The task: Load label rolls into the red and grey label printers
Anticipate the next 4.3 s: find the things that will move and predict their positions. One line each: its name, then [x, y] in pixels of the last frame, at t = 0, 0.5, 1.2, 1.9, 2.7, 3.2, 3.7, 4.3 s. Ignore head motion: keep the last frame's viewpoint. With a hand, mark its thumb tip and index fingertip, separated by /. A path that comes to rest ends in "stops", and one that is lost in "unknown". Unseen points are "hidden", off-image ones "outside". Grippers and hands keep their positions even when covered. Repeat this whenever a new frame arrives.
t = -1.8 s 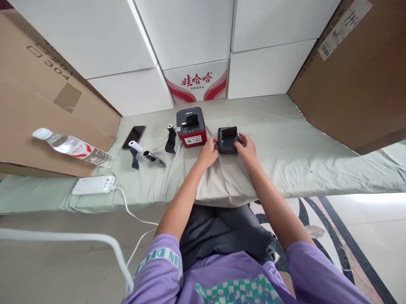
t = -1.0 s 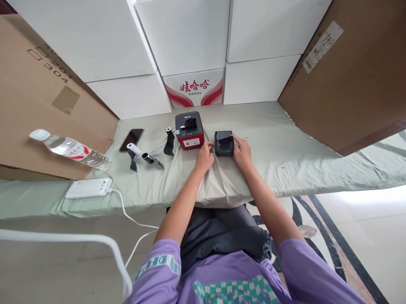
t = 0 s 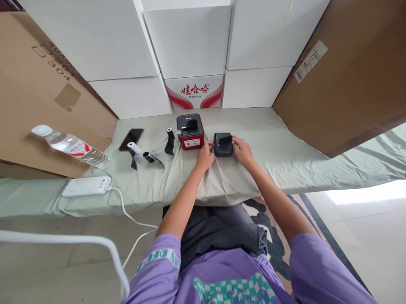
grey label printer: [223, 144] [220, 144] [217, 141] [216, 140] [194, 139] stops
black label roll with white core: hidden hidden hidden [224, 140] [193, 112] [152, 144] stops
right hand: [234, 145]/[227, 138] [223, 138]/[224, 132] [221, 141]/[217, 134] [226, 141]/[224, 140] [188, 115]/[189, 111] [155, 144]/[149, 144] [156, 120]/[154, 119] [181, 128]/[182, 122]

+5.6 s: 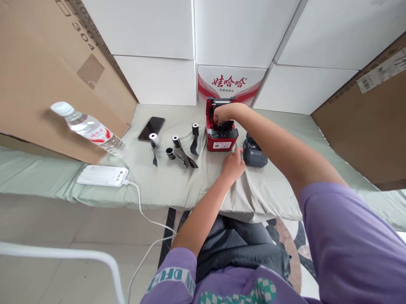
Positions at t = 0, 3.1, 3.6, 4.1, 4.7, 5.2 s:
black label roll with white core: [195, 130] [195, 130] [203, 121] [221, 118] [224, 121] [210, 110]
left hand: [239, 161]/[243, 151] [243, 159]/[245, 155] [239, 161]/[243, 151] [227, 141]/[233, 140] [229, 132]/[233, 114] [218, 111]/[211, 112]
right hand: [219, 127]/[216, 126] [193, 130]/[192, 125] [206, 123]/[201, 115] [222, 118]/[218, 112] [233, 118]/[228, 111] [234, 113]/[235, 116]

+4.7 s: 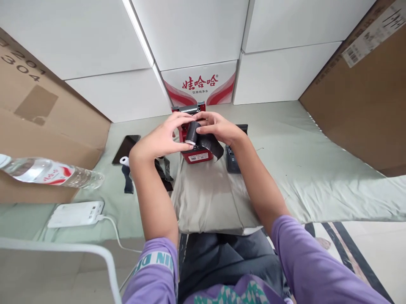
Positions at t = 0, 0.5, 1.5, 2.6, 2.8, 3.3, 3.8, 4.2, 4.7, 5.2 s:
black label roll with white core: [192, 133] [177, 122] [177, 118] [191, 133] [190, 135] [192, 137] [192, 134] hidden hidden hidden
left hand: [196, 147]/[199, 123] [181, 123]/[177, 124] [178, 117]/[177, 121] [210, 129]/[198, 125] [209, 129]/[196, 128] [195, 142]/[193, 144] [182, 121]/[179, 112] [185, 137]/[183, 122] [173, 148]/[173, 138] [136, 177]/[132, 171]
right hand: [195, 131]/[193, 122] [199, 122]/[204, 124] [211, 120]/[214, 124] [210, 116]/[214, 115] [208, 119]/[211, 118] [201, 107]/[203, 104] [204, 114]/[203, 111] [198, 127]/[200, 114] [253, 111]/[252, 105] [250, 130]/[249, 129]

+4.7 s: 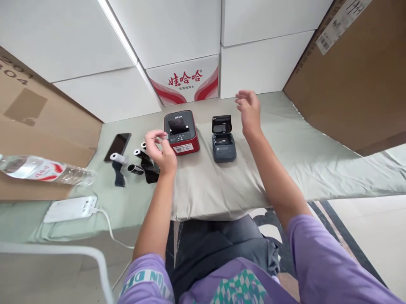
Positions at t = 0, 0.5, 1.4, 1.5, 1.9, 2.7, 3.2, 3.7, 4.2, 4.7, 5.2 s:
grey label printer: [223, 142] [223, 142] [223, 142] [223, 142] [223, 142] [223, 142] [225, 144] [225, 149] stops
thin black label roll: [134, 170] [134, 170] [119, 173] [112, 174] [128, 170] [225, 137] [225, 139] hidden hidden hidden hidden
left hand: [159, 141]/[158, 132] [125, 170]/[121, 165] [128, 173]/[122, 164] [122, 173]/[112, 165] [129, 160]/[135, 153] [222, 137]/[227, 134] [220, 124]/[224, 122] [214, 138]/[221, 139] [213, 146]/[222, 141] [166, 144]/[168, 138] [169, 147]/[168, 131]
right hand: [234, 103]/[233, 97] [235, 122]/[234, 122] [236, 124]/[235, 122] [236, 124]/[235, 122] [236, 123]/[235, 122] [235, 122]/[235, 122] [233, 122]/[228, 120] [229, 141]/[223, 132] [228, 140]/[225, 131] [234, 131]/[232, 126] [234, 131]/[232, 126]

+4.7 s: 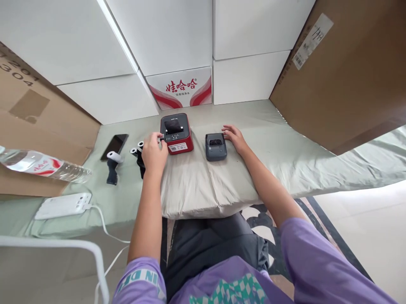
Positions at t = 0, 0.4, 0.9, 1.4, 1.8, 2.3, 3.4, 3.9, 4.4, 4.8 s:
black label roll with white core: hidden hidden hidden [172, 124] [170, 127] [174, 126] [115, 170] [113, 166] stops
black label roll with white core: [136, 153] [136, 153] [136, 153] [136, 153] [136, 153] [136, 153] [136, 153] [135, 151] [122, 141] [153, 124]
left hand: [161, 142]/[164, 136] [164, 145]/[163, 130] [159, 144]/[163, 134] [159, 138]/[165, 133] [166, 129]/[170, 130] [175, 129]/[175, 129] [127, 158]/[127, 151] [135, 157]/[139, 148] [127, 129]/[131, 131] [157, 121]/[156, 123]

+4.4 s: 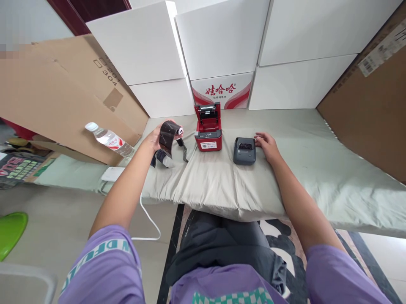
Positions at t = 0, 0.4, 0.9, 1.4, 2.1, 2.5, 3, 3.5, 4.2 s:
black label roll with white core: [169, 133] [193, 122] [203, 122] [208, 129] [208, 130] hidden hidden hidden hidden
left hand: [173, 124]/[174, 126] [197, 120]/[194, 121] [205, 122]/[203, 114] [210, 128]/[211, 127] [207, 108]/[208, 113] [211, 116]/[210, 125] [211, 119]/[209, 128] [194, 121]/[198, 125] [209, 153]/[215, 151]

